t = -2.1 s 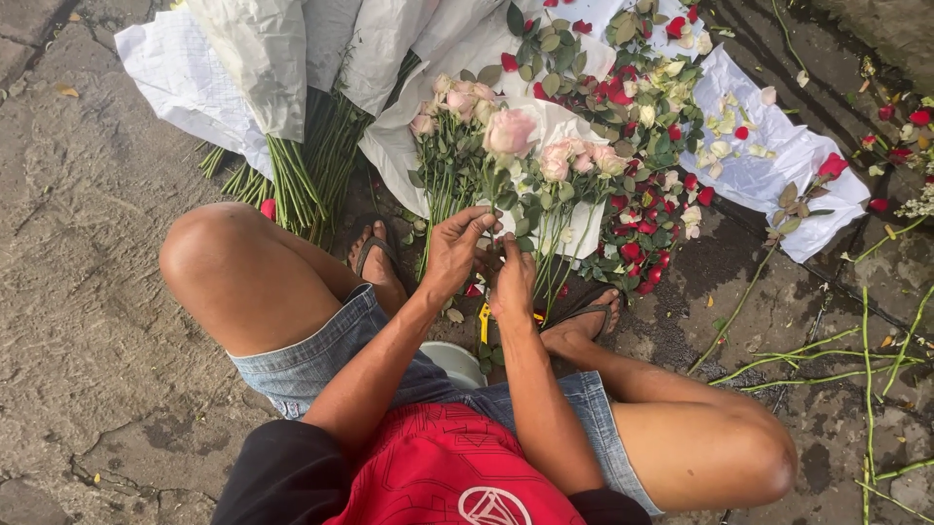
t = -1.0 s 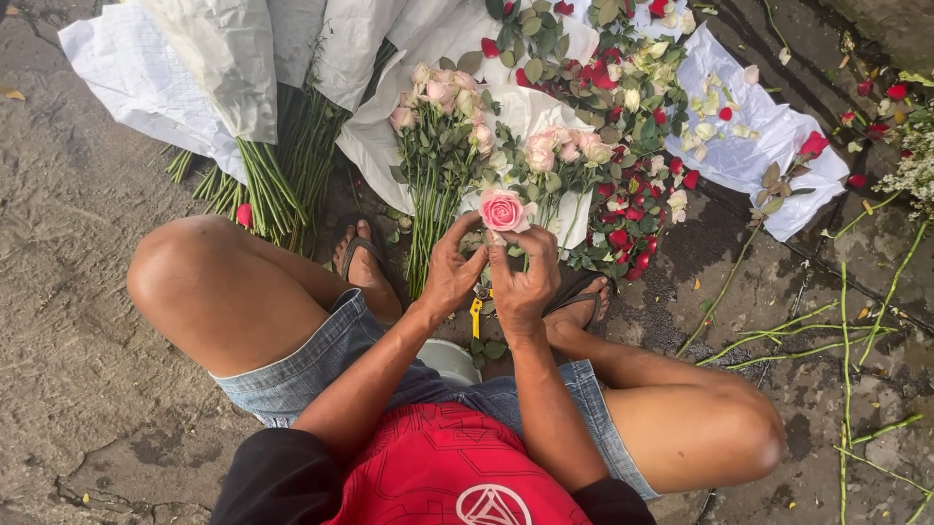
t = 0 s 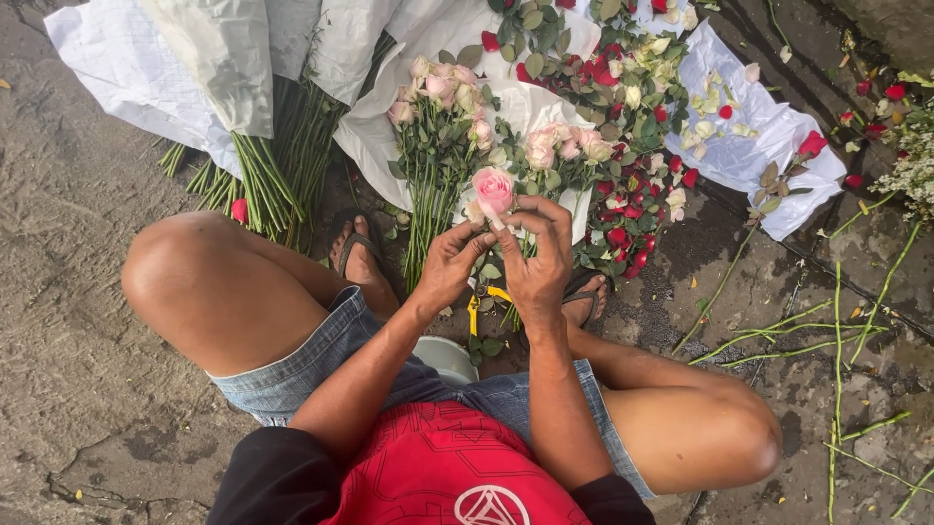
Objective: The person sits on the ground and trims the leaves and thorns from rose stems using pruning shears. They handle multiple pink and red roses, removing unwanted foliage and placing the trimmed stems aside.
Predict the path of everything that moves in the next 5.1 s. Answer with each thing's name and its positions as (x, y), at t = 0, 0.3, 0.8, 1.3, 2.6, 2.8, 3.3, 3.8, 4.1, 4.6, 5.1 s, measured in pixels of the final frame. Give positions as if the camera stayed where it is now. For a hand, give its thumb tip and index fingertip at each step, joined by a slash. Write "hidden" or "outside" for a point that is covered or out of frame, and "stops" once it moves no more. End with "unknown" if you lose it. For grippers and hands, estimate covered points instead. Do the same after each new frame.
pink rose with leafy stem: (490, 207) (473, 204) (484, 208) (458, 185) (518, 197) stops
pink and cream rose with long stem: hidden hidden hidden hidden hidden hidden (450, 185) (433, 201) (426, 191) (434, 154) (439, 143)
yellow-handled pruning shears: (482, 298) (482, 298) (482, 298) (482, 298) (482, 298) (482, 298) (482, 298) (482, 298) (482, 298) (479, 304) (449, 281)
left hand: (499, 230)/(506, 232) (484, 230)/(494, 242) (503, 225)/(504, 226) (464, 195)/(454, 191) (435, 201)/(436, 204) (435, 202)/(436, 206) (434, 189)/(439, 189) (424, 203)/(424, 200) (420, 187)/(422, 187) (433, 162)/(450, 169) (424, 155)/(446, 158)
right hand: (498, 221)/(506, 218) (552, 212)/(553, 206) (505, 219)/(515, 200) (463, 257)/(457, 250) (450, 228)/(456, 227) (443, 222)/(448, 219) (437, 238)/(433, 235) (455, 270)/(470, 264) (459, 318)/(483, 281) (462, 325)/(487, 277) (445, 269)/(451, 261)

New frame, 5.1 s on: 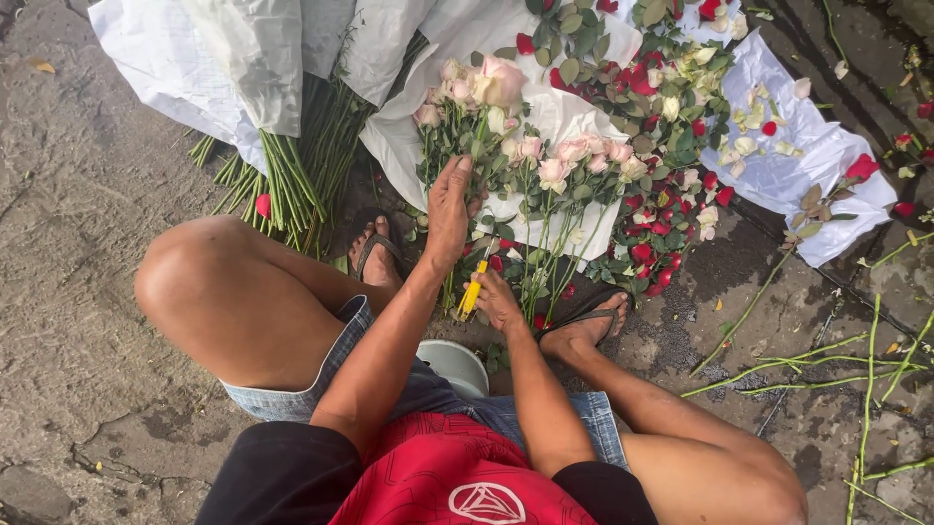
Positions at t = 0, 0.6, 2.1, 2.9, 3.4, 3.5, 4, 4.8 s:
pink and cream rose with long stem: (479, 152) (523, 165) (583, 134) (567, 119) (542, 117) (544, 124) (564, 145) (586, 216)
yellow-handled pruning shears: (474, 286) (573, 263) (592, 232) (602, 242) (511, 296) (505, 292) (511, 275) (511, 275)
left hand: (463, 163)/(485, 166) (516, 186)/(509, 157) (554, 162)/(564, 126) (549, 148)/(569, 116) (541, 119)/(571, 123) (550, 122)/(573, 121) (564, 152)/(580, 146) (606, 231)/(611, 228)
right hand: (471, 273)/(476, 264) (560, 283)/(568, 239) (582, 235)/(596, 192) (572, 225)/(599, 187) (490, 268)/(518, 270) (491, 252)/(523, 256) (560, 209)/(533, 204) (556, 253)/(544, 255)

